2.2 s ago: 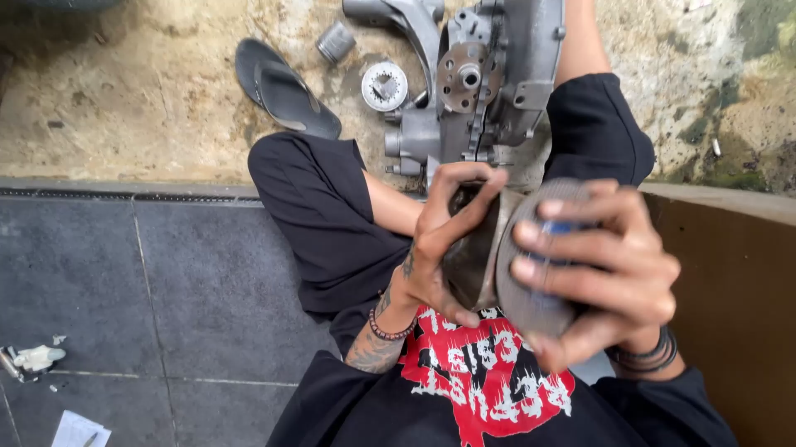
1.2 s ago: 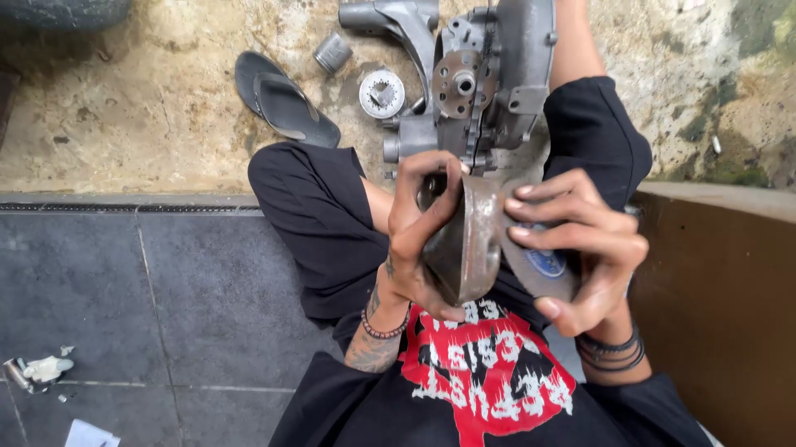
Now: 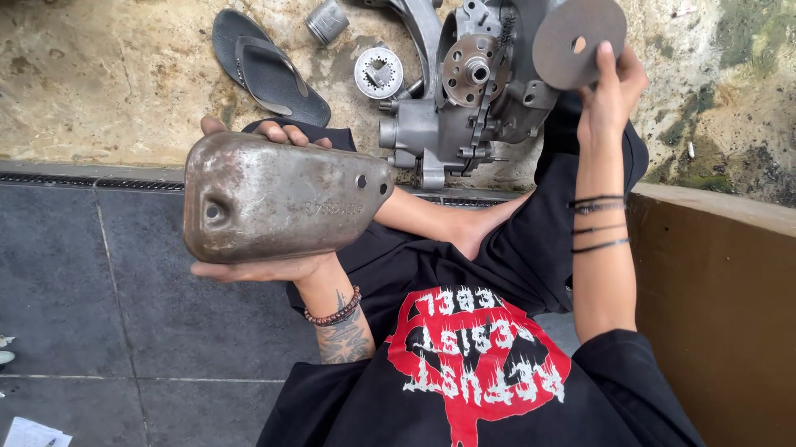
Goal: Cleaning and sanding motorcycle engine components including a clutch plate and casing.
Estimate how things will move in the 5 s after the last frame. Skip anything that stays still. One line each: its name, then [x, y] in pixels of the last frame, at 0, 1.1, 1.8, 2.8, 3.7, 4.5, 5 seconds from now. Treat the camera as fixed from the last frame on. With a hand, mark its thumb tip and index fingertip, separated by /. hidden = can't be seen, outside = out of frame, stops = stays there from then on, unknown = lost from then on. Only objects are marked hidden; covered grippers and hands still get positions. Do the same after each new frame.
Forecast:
oblong metal engine cover: [284, 199] [375, 161] [483, 215] [469, 191] [454, 205] [417, 169] [435, 177]
black wire brush: [495, 75] [496, 98] [562, 265] [580, 130] [534, 174] [485, 213] [558, 213]
left hand: [189, 276]/[205, 127] [365, 207]/[355, 150] [503, 269]/[500, 145] [498, 250]/[486, 124] [476, 262]/[471, 136] [344, 190]/[386, 116] [360, 122]/[466, 115]
right hand: [604, 46]/[607, 34] [484, 131]/[508, 95] [542, 259]/[553, 223] [549, 138]/[560, 124] [518, 188]/[528, 170] [481, 214]/[494, 215] [566, 216]/[546, 198]

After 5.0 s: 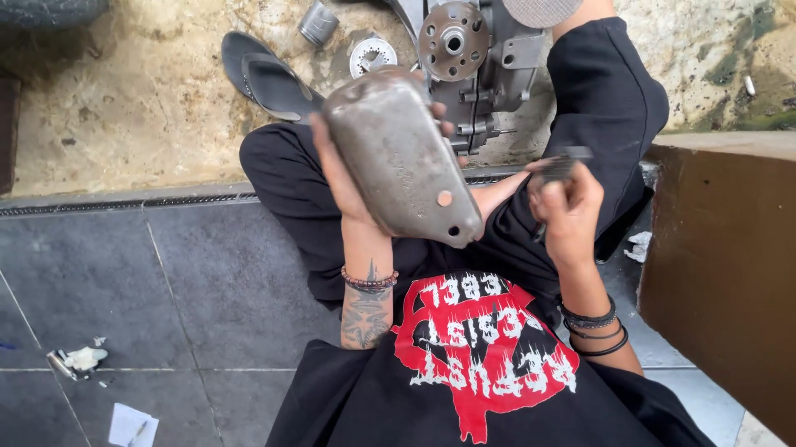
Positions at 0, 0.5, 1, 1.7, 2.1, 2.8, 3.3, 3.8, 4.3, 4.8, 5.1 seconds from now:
oblong metal engine cover: [400, 156] [463, 170] [488, 131] [287, 117] [255, 123] [311, 103] [334, 65] [323, 78] [328, 78] [320, 67] [320, 67]
abrasive grinding disc: [542, 7] [542, 7] [542, 7] [542, 7] [542, 7] [542, 7] outside outside outside [560, 4] [522, 68]
black wire brush: [556, 180] [583, 219] [573, 198] [473, 150] [485, 30] [458, 34] stops
left hand: [315, 112]/[424, 89] [442, 128]/[404, 72] [483, 154]/[438, 92] [277, 139]/[309, 93] [260, 162]/[285, 107] [309, 140]/[323, 113] [326, 85]/[322, 75] [323, 99]/[313, 95] [341, 91]/[304, 78] [378, 92]/[346, 34] [385, 92]/[363, 40]
right hand: [548, 180]/[533, 165] [538, 235]/[525, 191] [528, 182]/[522, 160] [472, 175]/[483, 137] [461, 75]/[474, 30] [501, 37]/outside [481, 1]/outside outside outside [590, 18]/[591, 3] [540, 65]/[540, 55]

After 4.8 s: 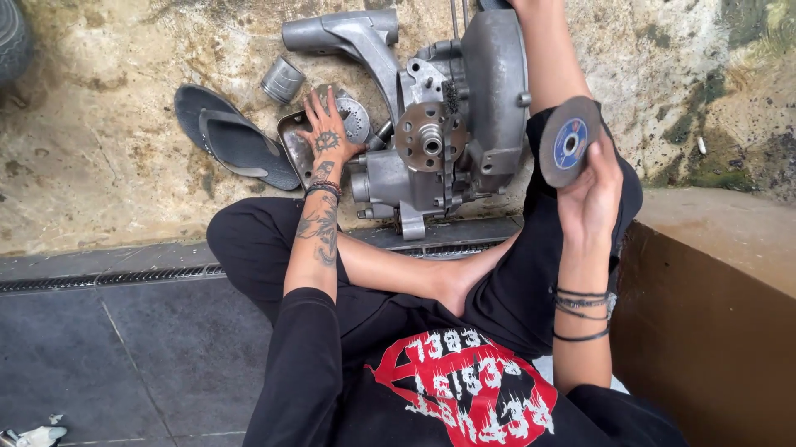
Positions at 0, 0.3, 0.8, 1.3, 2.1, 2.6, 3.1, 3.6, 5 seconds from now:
abrasive grinding disc: [570, 142] [524, 177] [527, 195] [540, 369] [500, 439] [494, 444] [522, 445] outside outside
toothed silver clutch plate: [350, 122] [350, 117] [323, 110] [422, 303] outside outside outside outside outside
left hand: [365, 145]/[329, 87] [371, 143]/[347, 89] [311, 96]/[316, 66] [380, 254]/[419, 192] [410, 382]/[433, 323] [377, 390]/[430, 366] [394, 418]/[409, 438] [309, 394]/[392, 429] [300, 392]/[371, 423]
right hand: [594, 142]/[595, 120] [539, 161]/[538, 147] [536, 175]/[542, 137] [590, 338]/[550, 265] [475, 397]/[482, 364] [467, 436]/[474, 399] [494, 415]/[510, 373] [459, 443]/[475, 405] outside/[464, 407]

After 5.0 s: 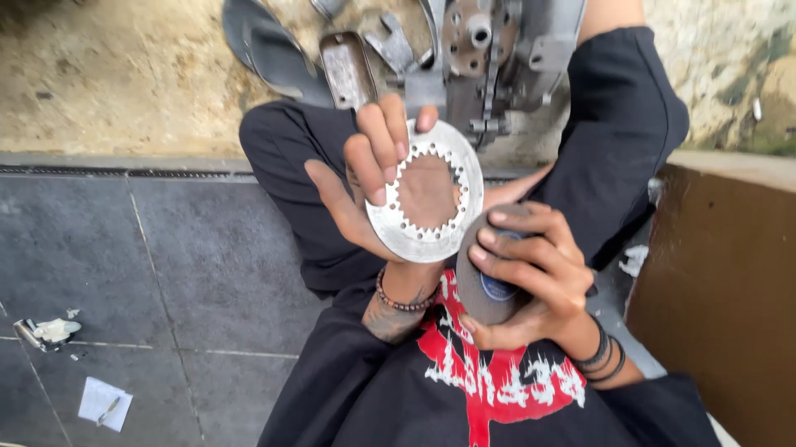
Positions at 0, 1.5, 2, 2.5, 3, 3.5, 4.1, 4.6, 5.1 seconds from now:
abrasive grinding disc: [498, 267] [622, 214] [555, 222] [537, 207] [496, 253] [497, 251] [493, 265] [556, 233] [592, 191]
toothed silver clutch plate: [427, 191] [493, 166] [495, 143] [468, 160] [449, 179] [442, 181] [434, 202] [442, 173] [495, 113]
left hand: [304, 158]/[374, 204] [461, 139]/[486, 71] [440, 144]/[487, 35] [432, 172]/[438, 107] [398, 180]/[404, 147] [327, 150]/[395, 206] [316, 210]/[396, 245] [346, 116]/[389, 149] [446, 99]/[457, 125]
right hand: [459, 313]/[473, 253] [639, 286]/[621, 191] [510, 251]/[545, 190] [491, 230]/[513, 178] [469, 301]/[469, 243] [468, 294]/[474, 234] [468, 321]/[470, 251] [628, 241]/[537, 180] [686, 185]/[591, 130]

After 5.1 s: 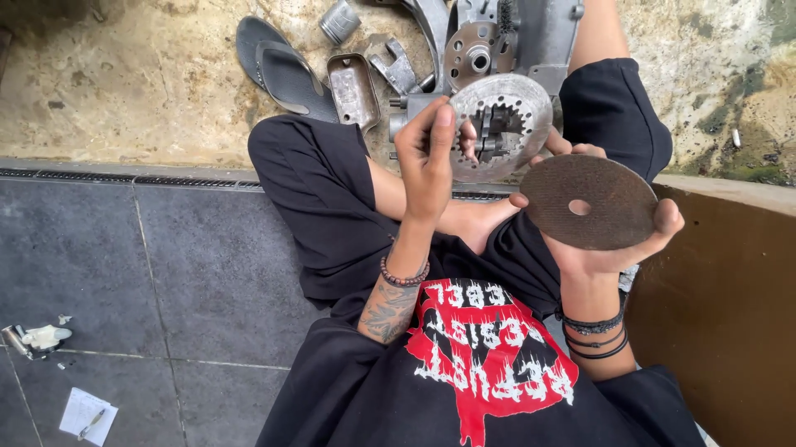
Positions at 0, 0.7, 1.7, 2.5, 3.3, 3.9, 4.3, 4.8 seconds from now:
abrasive grinding disc: [585, 204] [593, 207] [577, 240] [566, 246] [568, 254] [536, 257] [529, 251] [538, 242]
toothed silver clutch plate: [496, 128] [491, 138] [520, 163] [511, 172] [499, 177] [491, 168] [481, 168] [500, 159]
left hand: [451, 114]/[461, 138] [475, 128]/[464, 139] [476, 202]/[507, 184] [451, 196]/[475, 158] [447, 189]/[473, 174] [464, 165]/[455, 162] [484, 170]/[459, 158] [488, 191]/[470, 146]
right hand: [670, 201]/[584, 147] [682, 207]/[581, 163] [652, 231]/[567, 198] [636, 253]/[534, 197] [640, 280]/[536, 191] [566, 297]/[504, 191] [564, 295]/[500, 184] [571, 294]/[520, 174]

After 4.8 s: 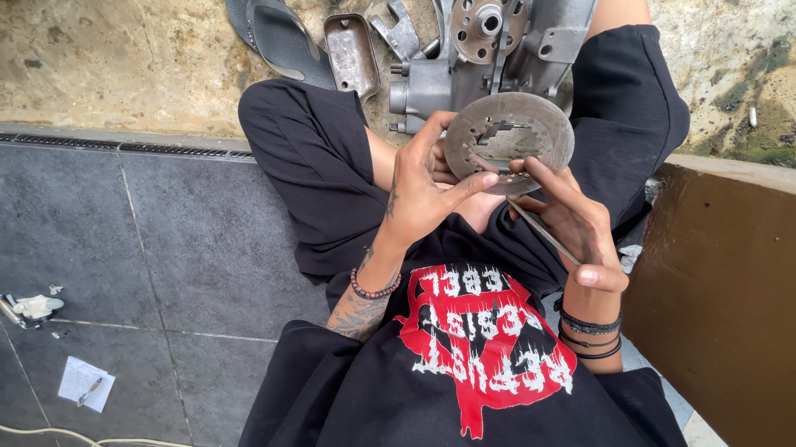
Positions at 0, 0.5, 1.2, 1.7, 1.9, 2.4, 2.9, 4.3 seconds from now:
abrasive grinding disc: [545, 232] [539, 241] [532, 242] [564, 228] [586, 210] [531, 217] [502, 237] [497, 237]
toothed silver clutch plate: [509, 143] [490, 167] [476, 179] [447, 152] [457, 135] [468, 150] [457, 164] [432, 196]
left hand: [494, 177]/[476, 127] [469, 164]/[459, 107] [493, 186]/[504, 118] [466, 147]/[452, 138] [417, 116]/[442, 88] [402, 127]/[446, 104] [391, 86]/[406, 150] [348, 226]/[407, 246]
right hand: [577, 288]/[528, 159] [565, 296]/[506, 187] [556, 289]/[488, 207] [605, 275]/[531, 195] [621, 251]/[583, 177] [486, 241]/[514, 192] [465, 272]/[475, 223] [472, 281]/[477, 211]

